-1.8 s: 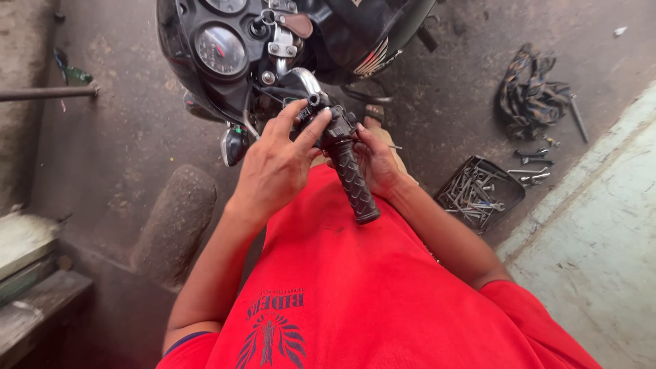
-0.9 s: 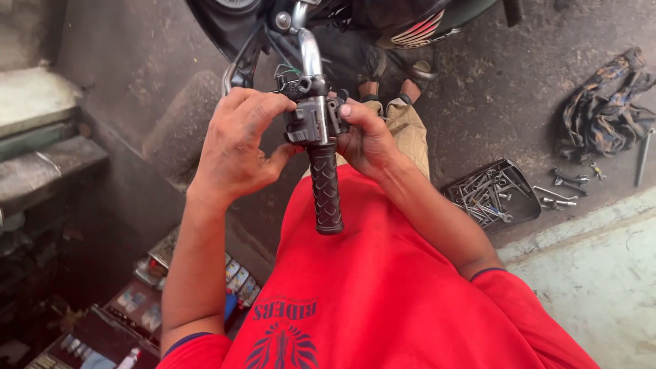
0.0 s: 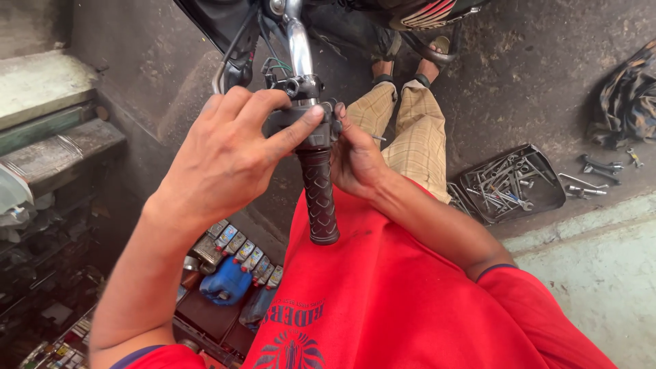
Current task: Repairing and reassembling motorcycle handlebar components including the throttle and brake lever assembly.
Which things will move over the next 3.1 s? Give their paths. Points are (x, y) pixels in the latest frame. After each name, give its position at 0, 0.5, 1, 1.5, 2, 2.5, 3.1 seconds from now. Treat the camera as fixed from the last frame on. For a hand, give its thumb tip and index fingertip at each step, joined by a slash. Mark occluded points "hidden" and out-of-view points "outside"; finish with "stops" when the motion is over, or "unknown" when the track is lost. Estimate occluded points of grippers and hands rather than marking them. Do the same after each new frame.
black handlebar switch housing: (311, 127) (309, 119) (290, 109) (288, 116) (287, 116) (284, 126) (292, 118)
thin metal screw: (381, 138) (377, 129) (340, 117) (321, 117) (332, 121) (347, 127) (342, 112)
left hand: (269, 141)/(316, 110) (277, 147)/(290, 112) (245, 157)/(232, 134) (268, 109)/(294, 107) (265, 112)/(291, 103) (252, 127)/(275, 117) (259, 112)/(287, 101)
right hand: (344, 106)/(307, 111) (342, 95)/(322, 103) (297, 101)/(306, 88) (282, 105)/(298, 90) (293, 100)/(298, 91) (306, 106)/(315, 95) (303, 97)/(310, 84)

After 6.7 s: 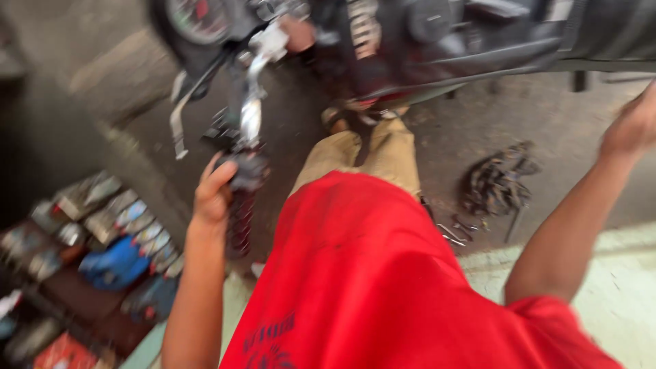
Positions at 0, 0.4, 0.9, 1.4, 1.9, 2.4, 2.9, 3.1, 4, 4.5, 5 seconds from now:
black handlebar switch housing: (246, 171) (234, 177) (211, 160) (211, 160) (211, 160) (211, 160) (211, 160) (220, 174) (216, 170) (218, 176) (214, 179)
long screwdriver with orange handle: hidden (420, 121) (138, 202) (161, 285) (58, 287) (82, 257) (277, 150) (268, 142) (315, 145) (295, 140) (286, 140)
left hand: (228, 166)/(245, 153) (219, 172)/(232, 150) (86, 252)/(121, 207) outside (37, 301)/(10, 303) (121, 307)/(112, 298) (178, 169)/(215, 159) (210, 171)/(231, 163) (214, 176)/(233, 167) (209, 180)/(236, 165) (203, 184)/(237, 166)
right hand: outside (394, 146)/(381, 143) (203, 247)/(204, 248) (169, 299)/(145, 273) (166, 289)/(142, 290) (207, 282)/(194, 275) (253, 173)/(267, 170) (233, 177)/(262, 171) (326, 150)/(325, 144) (315, 145)/(312, 137) (318, 147)/(313, 139)

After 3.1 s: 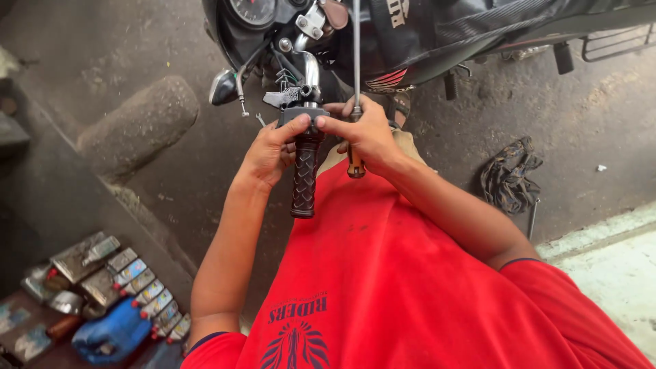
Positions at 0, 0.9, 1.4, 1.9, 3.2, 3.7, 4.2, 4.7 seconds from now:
black handlebar switch housing: (304, 124) (298, 123) (306, 123) (303, 126) (309, 123) (316, 120) (315, 119) (322, 122)
long screwdriver with orange handle: (357, 77) (364, 119) (344, 118) (335, 119) (338, 120) (335, 127) stops
left hand: (301, 115)/(310, 117) (303, 121)/(312, 121) (308, 115)/(319, 113) (305, 116)/(320, 115) (314, 115)/(327, 112) (322, 116)/(337, 100) (320, 111)/(335, 95) (326, 112)/(340, 102)
right hand: (322, 120)/(347, 115) (376, 123)/(375, 116) (362, 122)/(360, 114) (365, 124)/(360, 116) (355, 124)/(357, 119) (354, 133)/(346, 137) (353, 140)/(345, 135) (349, 125)/(345, 135)

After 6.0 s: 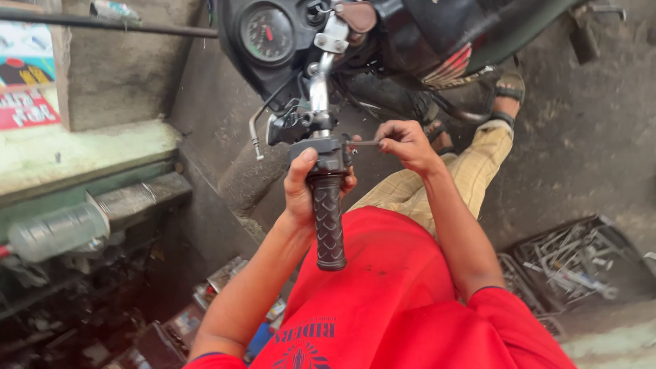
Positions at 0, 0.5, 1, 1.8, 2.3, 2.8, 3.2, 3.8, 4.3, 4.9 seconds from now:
black handlebar switch housing: (322, 157) (327, 156) (324, 156) (309, 159) (305, 165) (305, 163) (308, 163) (314, 165) stops
long screwdriver with orange handle: (373, 142) (377, 147) (371, 149) (354, 151) (360, 153) (365, 153) (375, 153) (386, 149) (386, 150) (392, 153)
left hand: (305, 150)/(345, 142) (318, 149)/(356, 140) (310, 151)/(350, 142) (292, 154)/(333, 146) (289, 158)/(329, 149) (287, 159)/(326, 144) (289, 159)/(328, 140) (298, 160)/(325, 150) stops
right hand: (379, 145)/(379, 143) (383, 146)/(383, 151) (377, 142)/(376, 158) (358, 145)/(357, 155) (349, 160)/(354, 154) (346, 157)/(352, 148) (348, 148)/(349, 153) (353, 155)/(357, 153) stops

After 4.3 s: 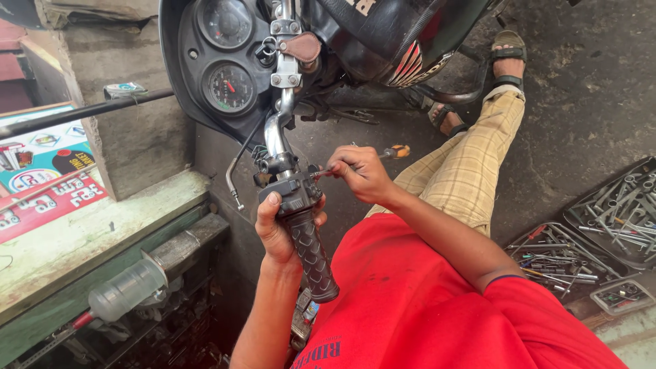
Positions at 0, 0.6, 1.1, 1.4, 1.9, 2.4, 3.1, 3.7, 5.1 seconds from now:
long screwdriver with orange handle: (361, 162) (367, 163) (369, 165) (375, 159) (367, 170) (362, 168) (346, 175) (367, 171) (369, 171)
left hand: (273, 195)/(301, 177) (272, 197)/(302, 178) (278, 197)/(305, 179) (279, 199)/(305, 182) (280, 201)/(306, 183) (287, 191)/(311, 176) (275, 198)/(306, 169) (276, 199)/(308, 170) (276, 204)/(310, 174)
right hand: (329, 168)/(331, 169) (329, 171)/(330, 173) (329, 185)/(334, 165) (331, 174)/(333, 175) (328, 177)/(332, 179) (332, 167)/(339, 153) (389, 129)/(390, 127) (397, 153)/(389, 161) (402, 146)/(396, 168)

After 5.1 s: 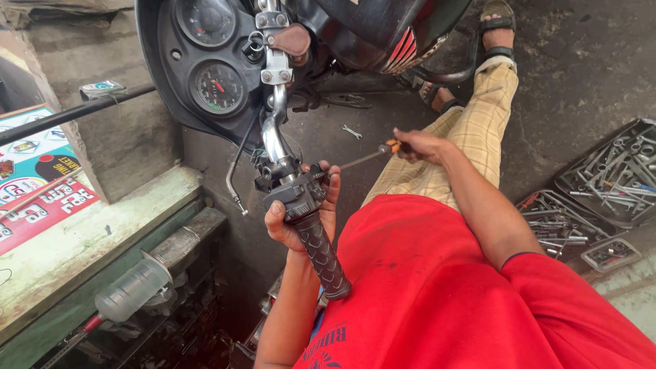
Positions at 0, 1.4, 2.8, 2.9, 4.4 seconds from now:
black handlebar switch housing: (295, 197) (293, 203) (290, 152) (290, 152) hidden
long screwdriver with orange handle: (365, 158) (366, 151) (451, 133) (464, 134) (291, 56)
left hand: (277, 205)/(308, 168) (272, 209)/(306, 172) (239, 173)/(290, 149) (243, 168)/(291, 149) (180, 70)/(141, 62)
right hand: (396, 128)/(392, 151) (413, 120)/(400, 127) (465, 140)/(461, 151) (469, 140)/(465, 150) (322, 98)/(318, 72)

